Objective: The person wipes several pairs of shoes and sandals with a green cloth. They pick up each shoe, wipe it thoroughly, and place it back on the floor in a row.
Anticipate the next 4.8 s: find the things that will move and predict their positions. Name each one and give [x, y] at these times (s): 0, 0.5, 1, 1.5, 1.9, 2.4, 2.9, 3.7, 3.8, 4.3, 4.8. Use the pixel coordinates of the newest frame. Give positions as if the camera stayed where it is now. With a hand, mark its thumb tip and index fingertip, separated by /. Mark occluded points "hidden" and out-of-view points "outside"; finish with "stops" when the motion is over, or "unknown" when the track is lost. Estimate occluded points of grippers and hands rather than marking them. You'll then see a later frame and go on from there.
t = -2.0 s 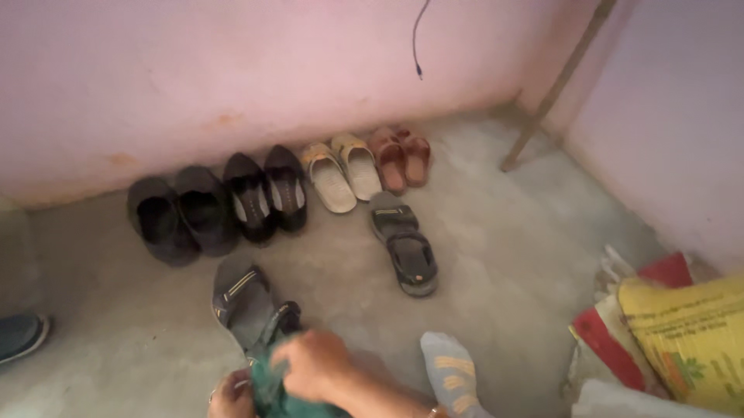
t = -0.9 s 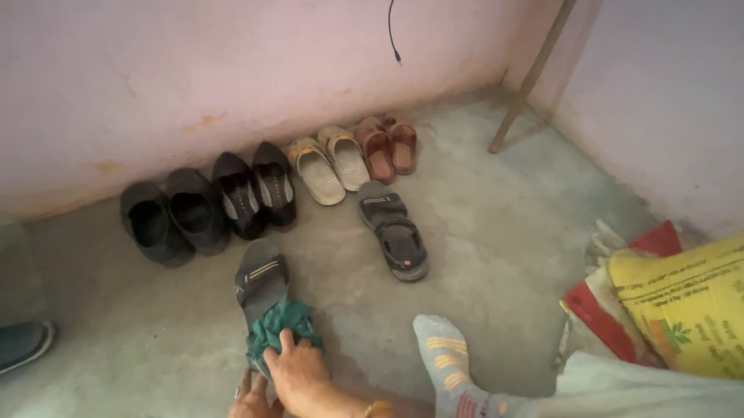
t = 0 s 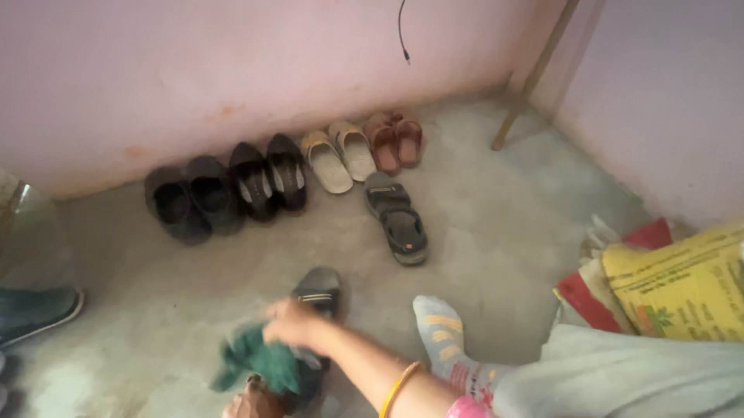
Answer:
green cloth: [258, 361] [305, 344] [324, 321] [294, 358] [314, 150] [286, 135] [267, 198] [218, 171] [280, 312] [235, 288] [219, 131]
black strapped sandal: [312, 319] [296, 324] [287, 343] [315, 323] [300, 335] [276, 341] [244, 334] [195, 355] [168, 334] [201, 376] [225, 356]
left hand: [282, 393]/[270, 382] [291, 387]/[291, 385] [291, 369]/[282, 386] [254, 355]/[281, 346] [261, 325]/[285, 331] [210, 314]/[265, 312] [137, 333]/[225, 314] [80, 343]/[201, 307] [61, 346]/[194, 305] [106, 343]/[208, 325] [112, 346]/[210, 330]
right hand: [265, 340]/[256, 321] [316, 382]/[300, 350] [328, 333]/[330, 298] [282, 364]/[271, 331] [272, 206]/[286, 149] [273, 177]/[260, 118] [253, 216]/[206, 170] [182, 259]/[122, 216] [236, 375]/[205, 379] [233, 333]/[218, 306] [169, 220]/[138, 151]

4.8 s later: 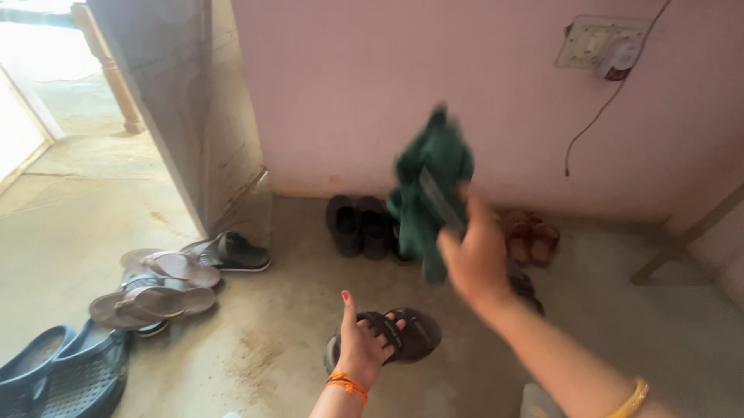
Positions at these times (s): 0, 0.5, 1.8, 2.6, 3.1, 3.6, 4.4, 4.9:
green cloth: [430, 188] [421, 178] [372, 350] [372, 350] hidden hidden hidden hidden
black strapped sandal: [389, 338] [379, 332] [353, 321] [494, 275] [496, 292] [534, 293] [563, 308] [563, 308]
black strapped sandal: [525, 290] [525, 290] [525, 290] [525, 290] [546, 289] [577, 294] [608, 299] [608, 299]
left hand: [341, 296]/[378, 317] [338, 292]/[374, 310] [342, 312]/[344, 305] [485, 299]/[485, 281] [510, 312]/[507, 304] [543, 307]/[546, 296] [494, 280]/[495, 271] [409, 269]/[409, 263]
right hand: [450, 233]/[452, 195] [453, 210]/[445, 175] [371, 354]/[377, 320] [513, 284]/[503, 271] [524, 314]/[533, 310] [561, 319]/[569, 310] [497, 273]/[501, 268] [411, 261]/[414, 261]

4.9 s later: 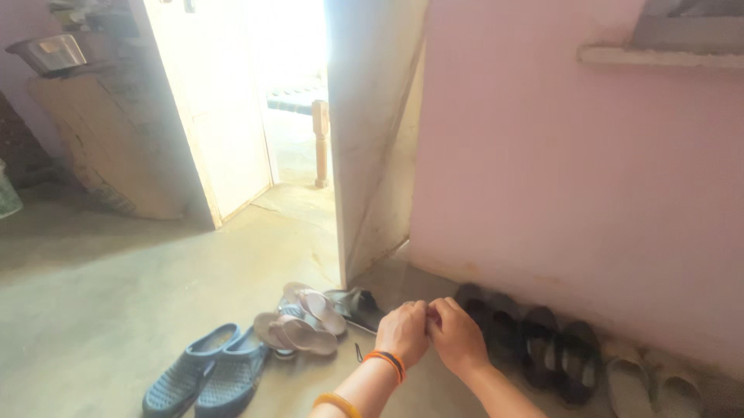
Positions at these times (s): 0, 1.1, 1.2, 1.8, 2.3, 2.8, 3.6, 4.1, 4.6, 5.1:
green cloth: hidden hidden hidden hidden hidden hidden outside [367, 411] [372, 389] [348, 370]
brown flip-flop with pale straps: [295, 333] [89, 339] [76, 343] [69, 342] [31, 333] [271, 381] [278, 407] outside outside [296, 357]
brown flip-flop with pale straps: [315, 307] [136, 274] [131, 278] [101, 273] [102, 275] [305, 352] [315, 415] stops
left hand: [423, 325]/[423, 317] [125, 309]/[162, 311] [115, 312]/[157, 312] [121, 315]/[137, 321] [109, 311]/[100, 325] [296, 357]/[278, 353] [313, 399]/[328, 410] [266, 330]/[303, 338] [238, 322]/[283, 321] [314, 361]/[313, 360]
right hand: [428, 317]/[431, 316] [128, 332]/[148, 307] [121, 335]/[140, 314] [120, 332]/[130, 320] [131, 333]/[139, 315] [292, 393]/[289, 374] [349, 415]/[348, 400] [372, 342]/[396, 307] [362, 353]/[391, 325] [344, 354]/[362, 332]

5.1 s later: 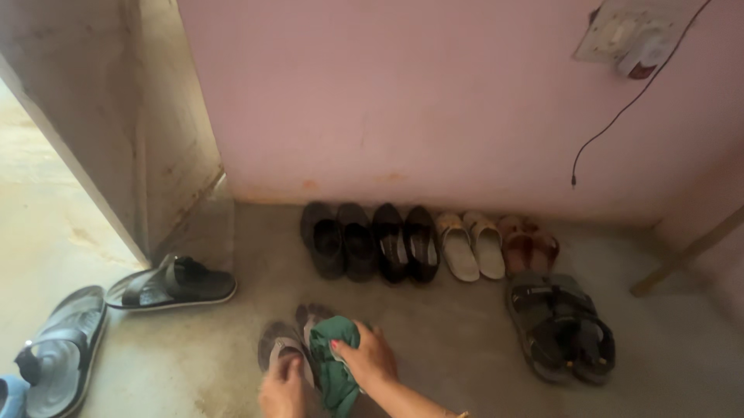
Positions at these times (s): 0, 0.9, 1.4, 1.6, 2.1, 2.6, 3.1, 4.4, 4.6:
green cloth: [335, 360] [318, 349] [349, 390] [408, 378] [443, 272] [430, 272] [410, 310] [395, 349] [388, 333]
brown flip-flop with pale straps: [285, 358] [287, 356] [344, 406] [327, 401] [384, 376] [428, 410] [353, 387] [536, 403] [450, 339]
left hand: [299, 357]/[296, 356] [271, 322]/[272, 324] [285, 302]/[286, 302] [266, 297]/[265, 294] [326, 323]/[328, 316] [369, 346]/[357, 329] [300, 296]/[309, 295] [287, 232]/[334, 226] [265, 236]/[322, 228]
right hand: [334, 347]/[346, 324] outside/[309, 393] outside [428, 369]/[393, 344] [463, 270]/[442, 230] [446, 265]/[427, 233] [436, 306]/[414, 259] [414, 266]/[414, 207] [400, 284]/[381, 249]

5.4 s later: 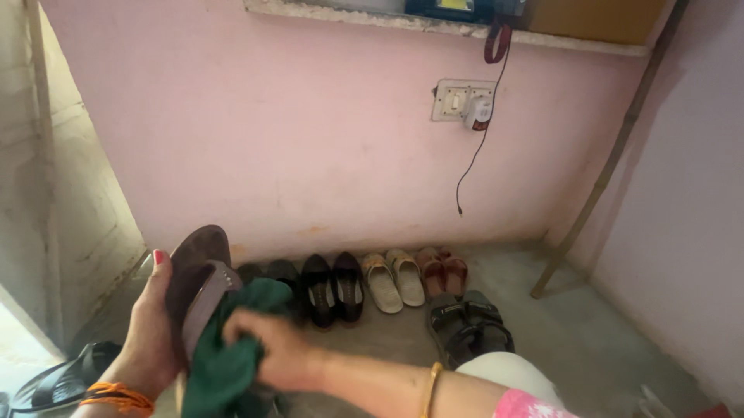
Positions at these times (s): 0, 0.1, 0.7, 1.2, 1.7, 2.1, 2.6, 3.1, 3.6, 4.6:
green cloth: [227, 354] [259, 387] [217, 335] [213, 324] [290, 379] [291, 334] [221, 332] [230, 324] [288, 298] [266, 318]
brown flip-flop with pale straps: [203, 302] [182, 312] [176, 319] [178, 301] [120, 275] [190, 314] [142, 290] [209, 303] [225, 325] [240, 367]
left hand: [157, 252]/[213, 256] [108, 254]/[176, 251] [104, 307]/[162, 287] [138, 277]/[204, 263] [8, 248]/[105, 229] [92, 273]/[186, 254] [35, 255]/[122, 236] [201, 288]/[228, 280] [185, 290]/[221, 280] [246, 327]/[244, 308]
right hand: [231, 371]/[230, 353] [245, 392]/[228, 375] [200, 342]/[216, 289] [208, 314]/[215, 274] [277, 366]/[277, 342] [265, 324]/[267, 299] [250, 407]/[225, 374] [231, 296]/[229, 261] [284, 288]/[274, 264] [265, 293]/[258, 266]

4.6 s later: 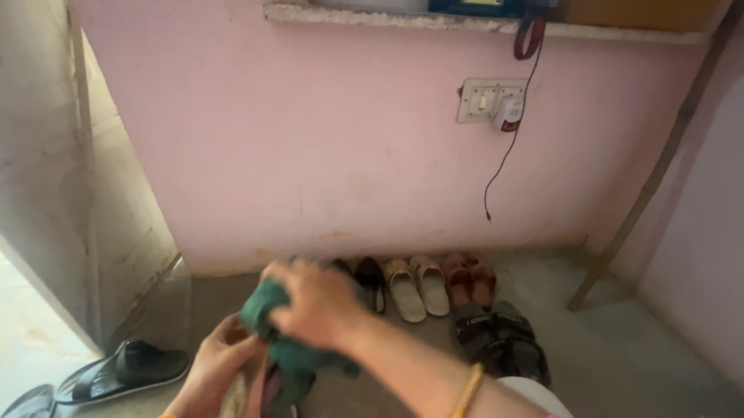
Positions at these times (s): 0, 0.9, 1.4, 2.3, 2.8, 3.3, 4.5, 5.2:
green cloth: [281, 331] [308, 374] [267, 316] [320, 328] [240, 321] [259, 345] [291, 403] [259, 410]
brown flip-flop with pale straps: [256, 377] [197, 337] [249, 354] [221, 349] [204, 322] [224, 351] [198, 344] [182, 345]
left hand: [262, 337]/[261, 316] [137, 297]/[190, 289] [213, 305]/[253, 305] [162, 306]/[210, 295] [163, 295]/[202, 283] [187, 286]/[226, 284] [131, 300]/[181, 289] [110, 307]/[166, 290]
right hand: [280, 305]/[273, 277] [335, 385]/[306, 367] [263, 314]/[263, 275] [300, 303]/[312, 286] [243, 354]/[242, 322] [246, 365]/[262, 355] [299, 379]/[270, 369] [281, 395]/[264, 394]

